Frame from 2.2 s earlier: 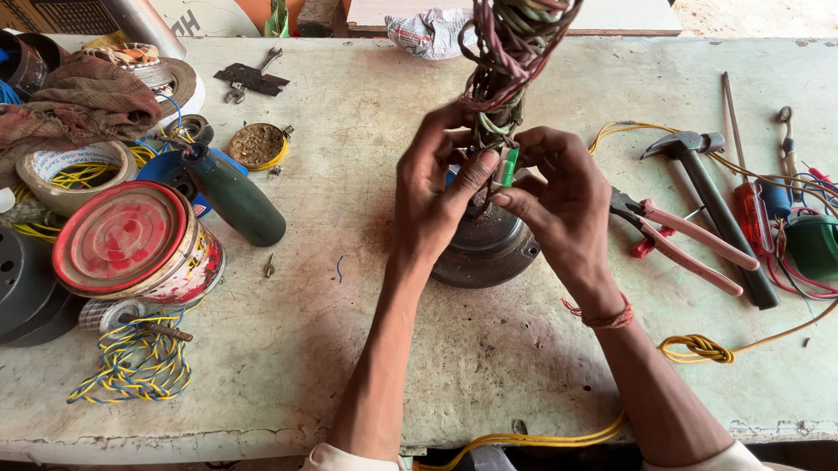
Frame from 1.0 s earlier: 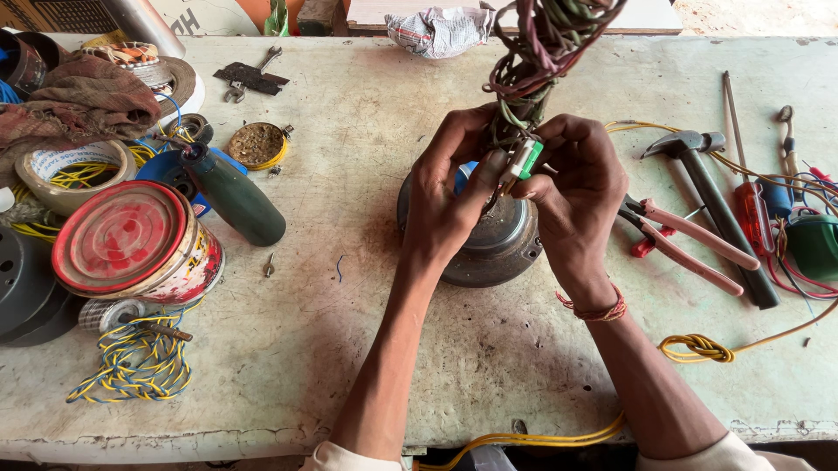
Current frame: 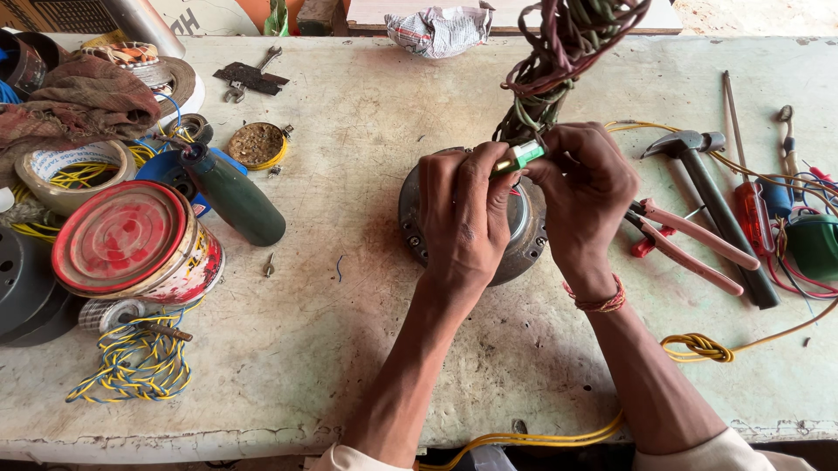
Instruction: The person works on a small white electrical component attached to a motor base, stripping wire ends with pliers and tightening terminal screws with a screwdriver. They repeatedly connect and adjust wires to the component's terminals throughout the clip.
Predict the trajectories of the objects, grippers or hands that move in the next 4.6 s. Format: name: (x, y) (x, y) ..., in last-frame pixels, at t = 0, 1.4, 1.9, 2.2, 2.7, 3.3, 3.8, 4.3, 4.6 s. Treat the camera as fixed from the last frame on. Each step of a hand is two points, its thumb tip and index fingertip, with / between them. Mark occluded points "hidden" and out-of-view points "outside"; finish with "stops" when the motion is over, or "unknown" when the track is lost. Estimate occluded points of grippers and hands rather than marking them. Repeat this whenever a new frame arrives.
white and green electrical plug: (525, 154) (536, 146) (536, 144) (537, 139) (545, 133) (534, 141) (536, 122) stops
left hand: (516, 170)/(498, 141) (537, 164)/(518, 144) (530, 163)/(522, 156) (520, 158)/(523, 146) (541, 170)/(495, 104) (519, 161)/(515, 116) (518, 137)/(516, 122) (522, 149)/(512, 118) (523, 140)/(515, 112)
right hand: (517, 159)/(543, 143) (538, 162)/(548, 157) (556, 161)/(558, 141) (515, 165)/(558, 134) (538, 157)/(555, 146) (524, 193)/(549, 137) (509, 161)/(543, 130) (525, 178)/(553, 136) (528, 161)/(550, 129)

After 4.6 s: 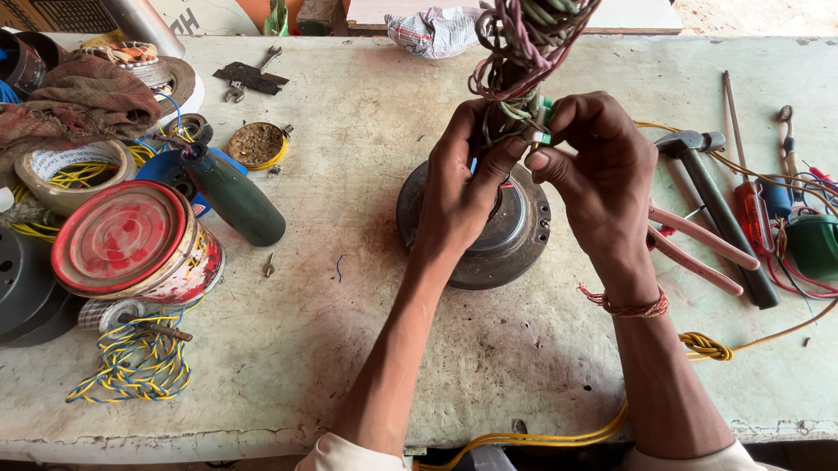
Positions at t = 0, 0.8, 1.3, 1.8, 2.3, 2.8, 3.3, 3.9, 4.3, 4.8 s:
white and green electrical plug: (541, 122) (555, 120) (544, 122) (548, 133) (554, 130) hidden hidden (515, 188) (556, 187) (554, 221)
left hand: (523, 140)/(515, 112) (537, 153)/(520, 123) (533, 146)/(505, 123) (536, 153)/(522, 110) (526, 158)/(515, 127) (535, 160)/(516, 138) (505, 132)/(488, 52) (497, 168)/(514, 178) (552, 203)/(515, 183) (526, 171)/(496, 116)
right hand: (529, 161)/(551, 129) (529, 150)/(550, 143) (534, 154)/(549, 143) (551, 150)/(565, 132) (542, 155)/(573, 140) (549, 151)/(566, 138) (526, 154)/(541, 150) (538, 155)/(542, 136) (525, 174)/(529, 177) (578, 165)/(540, 177)

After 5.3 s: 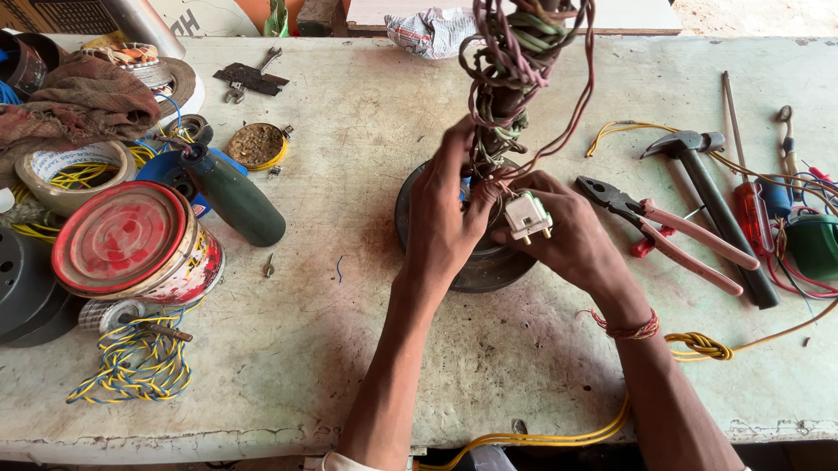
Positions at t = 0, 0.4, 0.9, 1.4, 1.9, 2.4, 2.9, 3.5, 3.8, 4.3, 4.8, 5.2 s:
white and green electrical plug: (526, 216) (518, 227) hidden hidden hidden hidden hidden hidden hidden hidden (458, 233) (451, 233)
left hand: (514, 173)/(482, 113) (475, 197)/(437, 150) (544, 215)/(517, 218) (549, 215)/(543, 199) (548, 206)/(540, 197) (538, 203)/(535, 193) (530, 210)/(526, 198) (526, 210)/(524, 197) (516, 214)/(514, 201) (501, 217)/(495, 200) (476, 228)/(478, 218) (477, 232)/(473, 212)
right hand: (495, 237)/(500, 201) (529, 231)/(514, 218) (560, 189)/(552, 189) (573, 191)/(559, 192) (559, 211)/(554, 199) (544, 207)/(546, 199) (550, 210)/(559, 193) (543, 199)/(539, 201) (541, 198)/(532, 195) (501, 249)/(492, 231) (505, 228)/(496, 214) (503, 228)/(494, 216)

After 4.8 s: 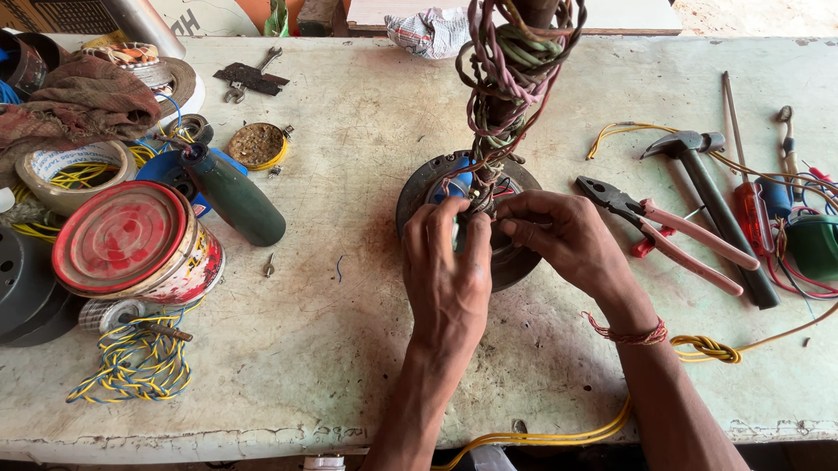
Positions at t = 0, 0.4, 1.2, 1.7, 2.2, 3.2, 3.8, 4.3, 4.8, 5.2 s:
white and green electrical plug: (458, 233) (450, 233) (449, 226) (440, 222) (432, 217) (437, 214) (431, 207) (430, 203) (430, 204) (447, 215)
left hand: (476, 228)/(478, 218) (476, 232)/(473, 212) (477, 216)/(462, 193) (479, 217)/(469, 197) (488, 224)/(473, 206) (488, 226)/(476, 213) (479, 215)/(468, 209) stops
right hand: (505, 228)/(496, 214) (503, 228)/(494, 216) (498, 223)/(500, 211) (500, 223)/(488, 210) (505, 216)/(498, 208) (495, 216)/(494, 222) (510, 200)/(507, 212) (506, 201)/(501, 209) stops

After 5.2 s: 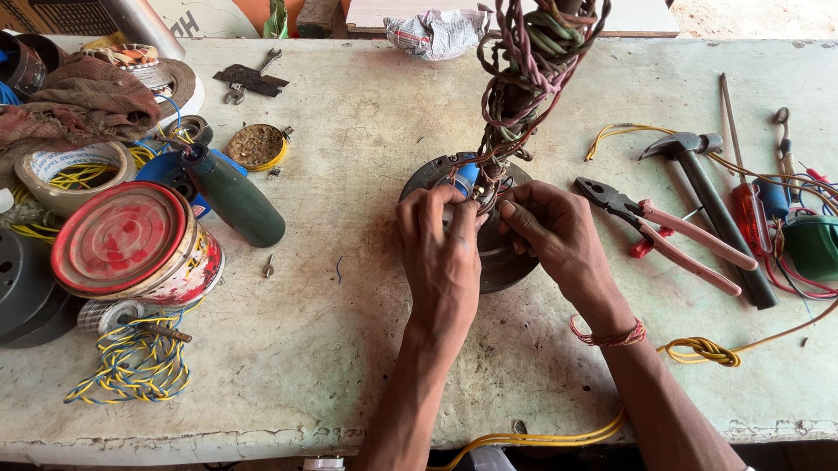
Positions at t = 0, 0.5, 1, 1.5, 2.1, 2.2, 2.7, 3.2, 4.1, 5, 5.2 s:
pink-handled pliers: (653, 225) (653, 225) (653, 225) (653, 225) (653, 223) (653, 223) (645, 216) (635, 210) (615, 222) stops
small red-handled screwdriver: (651, 242) (651, 242) (651, 242) (651, 242) (651, 242) (651, 242) (631, 245) (632, 245) (666, 248) (574, 228) (567, 228)
right hand: (501, 206)/(499, 211) (500, 207)/(499, 213) (570, 207)/(572, 194) (621, 277)/(628, 245) (627, 271)/(628, 252) (629, 265)/(631, 243) (615, 252)/(617, 248) (624, 253)/(625, 244) (653, 228)/(663, 242) (603, 234)/(599, 218) (598, 234)/(594, 219)

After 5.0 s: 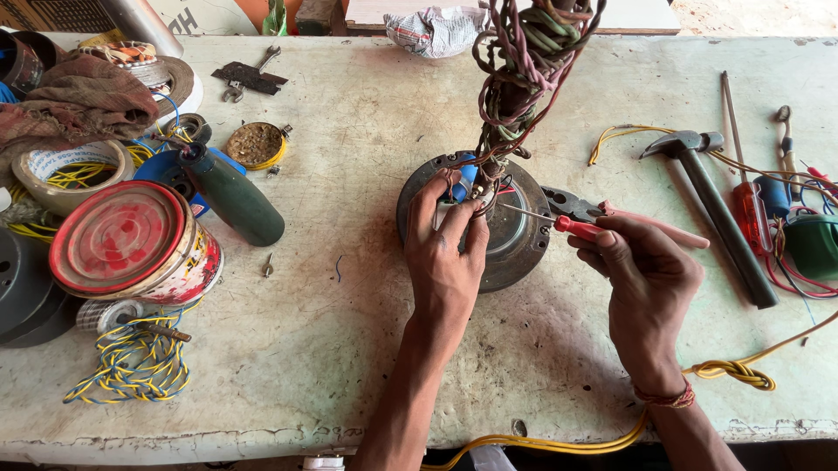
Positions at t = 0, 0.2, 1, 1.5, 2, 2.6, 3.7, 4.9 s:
small red-handled screwdriver: (576, 229) (569, 229) (570, 230) (565, 233) (567, 234) (554, 245) (566, 240) (569, 236)
right hand: (603, 233)/(600, 217) (598, 232)/(594, 217) (599, 235)/(593, 222) (590, 236)/(583, 226) (590, 242)/(589, 228) (572, 246)/(548, 238) (562, 248)/(563, 228) (565, 242)/(567, 228)

